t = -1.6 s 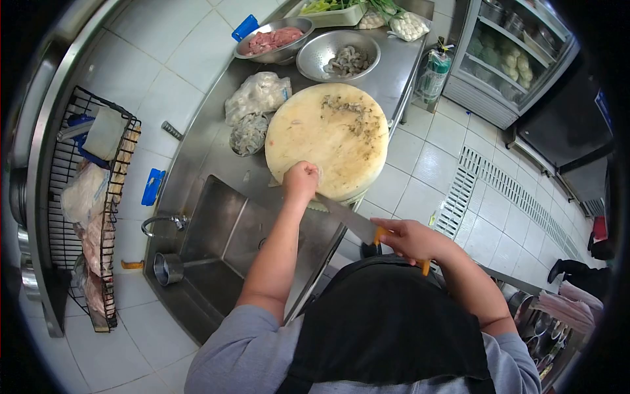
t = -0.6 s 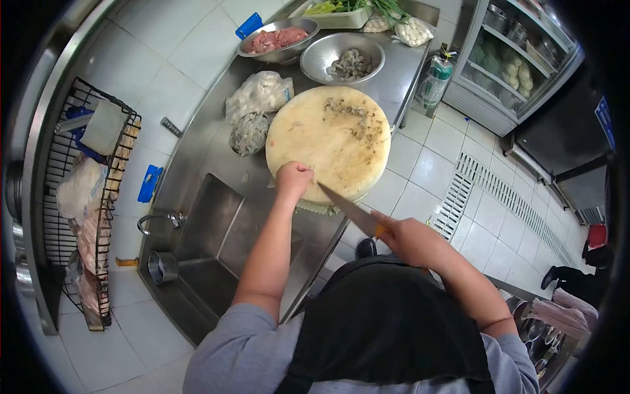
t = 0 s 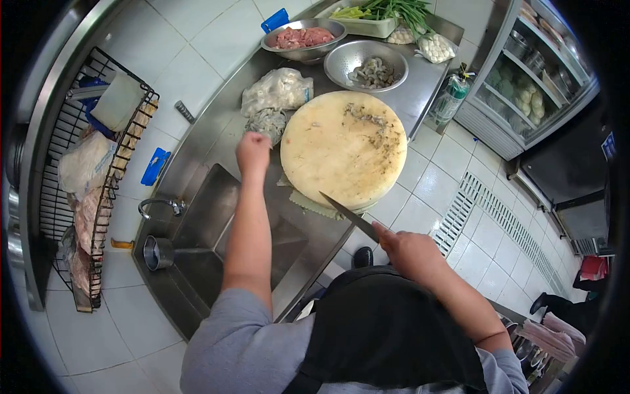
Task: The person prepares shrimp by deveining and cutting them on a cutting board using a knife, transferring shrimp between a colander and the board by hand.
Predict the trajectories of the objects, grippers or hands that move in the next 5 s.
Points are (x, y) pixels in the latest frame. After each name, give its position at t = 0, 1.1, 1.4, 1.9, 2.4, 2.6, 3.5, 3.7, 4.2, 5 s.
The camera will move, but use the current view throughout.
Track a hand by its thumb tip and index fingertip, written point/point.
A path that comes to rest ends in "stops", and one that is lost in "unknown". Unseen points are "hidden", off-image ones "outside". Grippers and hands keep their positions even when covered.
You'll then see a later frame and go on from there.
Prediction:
orange-handled knife: (366, 228) (469, 189) (473, 157) (469, 117) (467, 116) (467, 119) (467, 119) (464, 119) (456, 108) (438, 75)
handful of raw shrimp: hidden hidden hidden hidden hidden hidden (365, 83) (359, 63) (319, 122) (319, 122)
batch of raw shrimp: (372, 74) (372, 74) (372, 74) (372, 74) (372, 74) (372, 74) (372, 74) (372, 74) (372, 74) (394, 81)
left hand: (266, 138)/(262, 139) (377, 60)/(379, 59) (368, 76)/(373, 68) (358, 66)/(356, 62) (364, 78)/(362, 78) (367, 59)/(359, 58) (373, 82)/(372, 78) (370, 61)/(367, 57) (340, 72)/(333, 68) (404, 73)/(391, 62)
right hand: (394, 248)/(380, 226) (477, 210)/(478, 197) (484, 173)/(482, 165) (482, 127)/(475, 120) (480, 127)/(473, 119) (480, 129)/(474, 121) (479, 130)/(473, 122) (477, 129)/(470, 120) (469, 118)/(461, 110) (434, 82)/(437, 86)

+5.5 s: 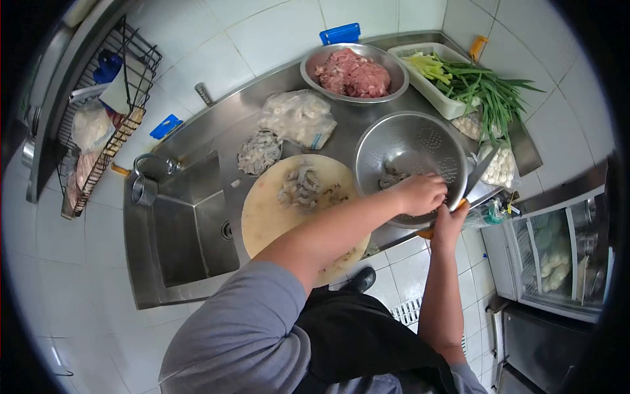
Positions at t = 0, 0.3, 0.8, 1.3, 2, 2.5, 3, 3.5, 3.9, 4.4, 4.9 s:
orange-handled knife: (469, 187) (453, 155) (335, 103) (312, 95) (353, 82) (424, 76) (430, 95) (514, 173) (486, 220) (464, 220) (462, 199)
steel colander: (411, 167) (371, 160) (282, 156) (266, 150) (284, 137) (326, 115) (335, 126) (420, 150) (426, 179) (419, 180) (415, 175)
small steel bowl: (260, 153) (260, 153) (260, 153) (260, 153) (260, 153) (260, 153) (260, 153) (260, 153) (260, 153) (240, 127) (380, 133)
batch of raw shrimp: (398, 181) (368, 166) (329, 174) (315, 190) (314, 206) (306, 194) stops
heap of deveined shrimp: (260, 152) (260, 152) (260, 152) (260, 152) (260, 152) (260, 152) (260, 152) (260, 152) (262, 151) (241, 125) (382, 134)
left hand: (439, 205)/(443, 195) (394, 191)/(402, 175) (323, 187)/(322, 171) (306, 195)/(305, 174) (307, 192)/(312, 178) (288, 181)/(289, 176) (355, 216)/(367, 180) (258, 150)/(261, 147) (246, 161)/(251, 163) (224, 139)/(231, 139) (355, 122)/(354, 118)
right hand: (441, 204)/(456, 194) (427, 191)/(445, 168) (340, 153)/(344, 114) (325, 150)/(323, 108) (352, 145)/(363, 103) (404, 131)/(429, 96) (411, 150)/(438, 115) (477, 193)/(503, 182) (466, 217)/(484, 212) (446, 214)/(459, 213) (438, 204)/(451, 204)

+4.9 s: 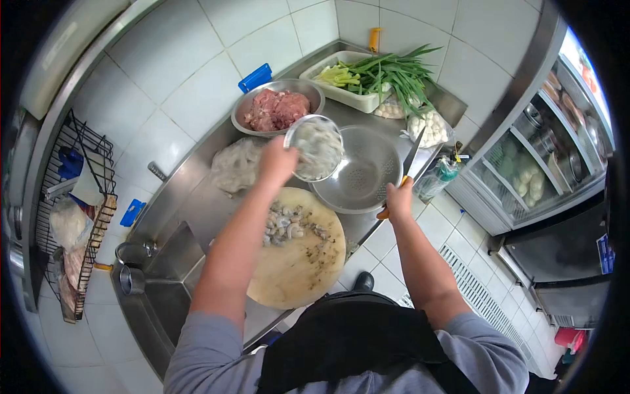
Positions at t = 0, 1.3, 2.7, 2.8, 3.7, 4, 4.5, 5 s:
orange-handled knife: (407, 169) (414, 222) (337, 330) (341, 332) (339, 330) (338, 326) (329, 328) (326, 330)
small steel bowl: (314, 148) (203, 199) (213, 205) stops
heap of deveined shrimp: (317, 149) (354, 182) stops
raw shrimp: hidden hidden hidden hidden (265, 258) (290, 282) stops
left hand: (291, 148)/(289, 145) (197, 209)/(201, 212) (276, 235)/(272, 234) (297, 241)/(296, 240) (267, 262)/(263, 255) (287, 284)/(285, 277) (288, 285)/(286, 282) (286, 278)/(283, 277)
right hand: (389, 184)/(400, 178) (413, 241)/(418, 231) (343, 346)/(347, 330) (348, 348)/(351, 333) (349, 343)/(346, 323) (347, 340)/(344, 318) (338, 338)/(332, 317) (336, 342)/(330, 321)

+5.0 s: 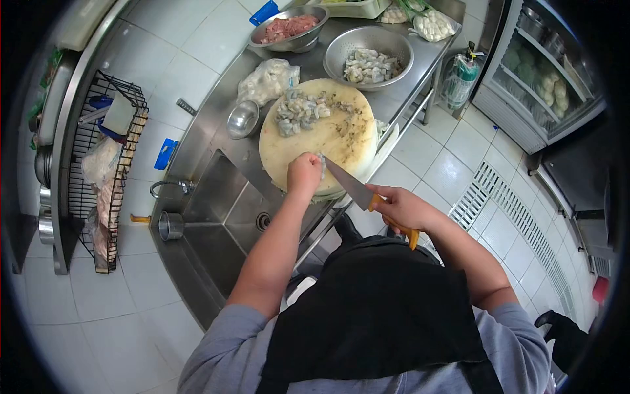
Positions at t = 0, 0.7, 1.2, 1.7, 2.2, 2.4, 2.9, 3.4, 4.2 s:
orange-handled knife: (364, 196) (373, 214) (374, 198) (376, 204) (378, 199) (378, 198) (369, 191) (362, 181) (357, 175)
raw shrimp: (321, 163) (323, 166) (319, 163) (324, 108) hidden hidden hidden hidden hidden
left hand: (319, 159)/(316, 161) (317, 160)/(315, 162) (315, 157)/(312, 158) (324, 99)/(321, 102) (304, 130)/(304, 128) (325, 154)/(320, 152) (321, 152)/(320, 148) stops
right hand: (377, 207)/(368, 187) (387, 223)/(376, 203) (386, 210)/(377, 187) (388, 218)/(380, 195) unknown

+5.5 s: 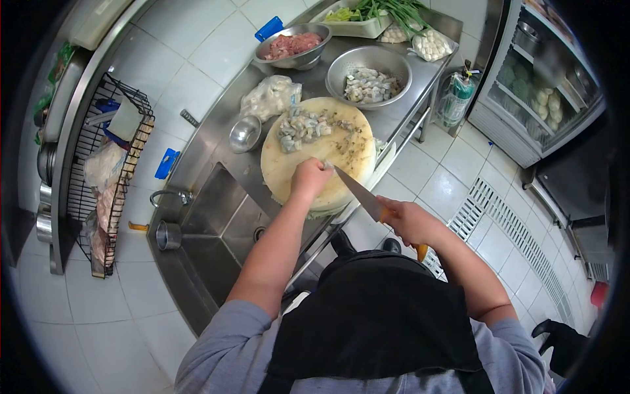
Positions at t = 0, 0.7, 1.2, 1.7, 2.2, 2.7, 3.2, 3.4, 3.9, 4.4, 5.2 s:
orange-handled knife: (373, 207) (365, 210) (363, 206) (378, 181) (371, 173) (364, 203) (373, 201) (368, 203) (361, 199) (374, 222) (380, 202)
raw shrimp: (327, 165) (320, 173) (319, 174) (298, 179) (310, 84) hidden hidden hidden hidden hidden hidden
left hand: (327, 168)/(322, 171) (321, 176)/(317, 176) (318, 179)/(313, 178) (297, 181)/(292, 181) (306, 89)/(304, 90) (321, 127)/(316, 124) (325, 172)/(323, 168) (326, 172)/(324, 171) (326, 169)/(325, 171) (324, 170)/(323, 173) (319, 177)/(317, 167)
right hand: (386, 219)/(380, 198) (377, 219)/(368, 196) (373, 214)/(364, 193) (390, 200)/(383, 180) (395, 195)/(381, 166) (385, 217)/(372, 196) (385, 215)/(379, 191) (379, 215)/(375, 195) (372, 210)/(365, 191) (390, 231)/(380, 211) (391, 214)/(383, 194)

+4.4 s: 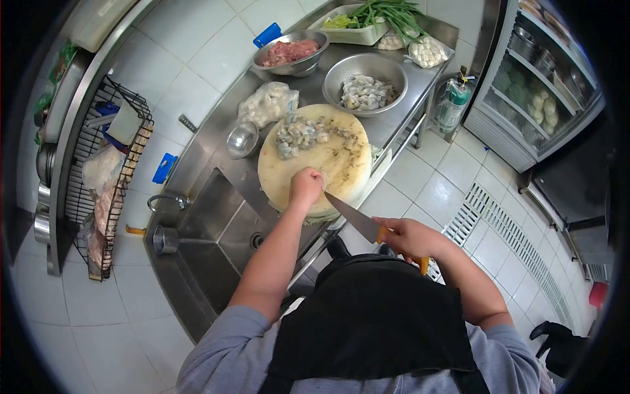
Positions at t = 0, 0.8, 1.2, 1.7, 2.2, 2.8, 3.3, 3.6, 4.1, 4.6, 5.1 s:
orange-handled knife: (369, 228) (375, 208) (379, 169) (368, 199) (366, 198) (367, 205) (360, 206) (358, 204) (356, 210) (366, 212) (361, 209)
raw shrimp: (321, 175) (318, 176) (311, 133) hidden hidden hidden hidden hidden hidden hidden hidden
raw shrimp: hidden hidden hidden hidden (312, 136) (312, 170) (319, 170) stops
left hand: (320, 176)/(320, 179) (315, 183)/(314, 174) (307, 142)/(305, 136) (309, 141)/(300, 142) (306, 140)/(307, 136) (311, 168)/(310, 164) (316, 172)/(315, 170) (316, 172)/(315, 171) (315, 173)/(314, 171) (315, 168)/(312, 170) (313, 173)/(313, 175)
right hand: (385, 237)/(375, 217) (386, 220)/(379, 200) (397, 188)/(387, 167) (384, 212)/(372, 195) (383, 213)/(371, 195) (378, 216)/(372, 194) (370, 217)/(365, 200) (367, 214)/(362, 197) (367, 221)/(361, 203) (380, 222)/(373, 203) (374, 222)/(364, 201)

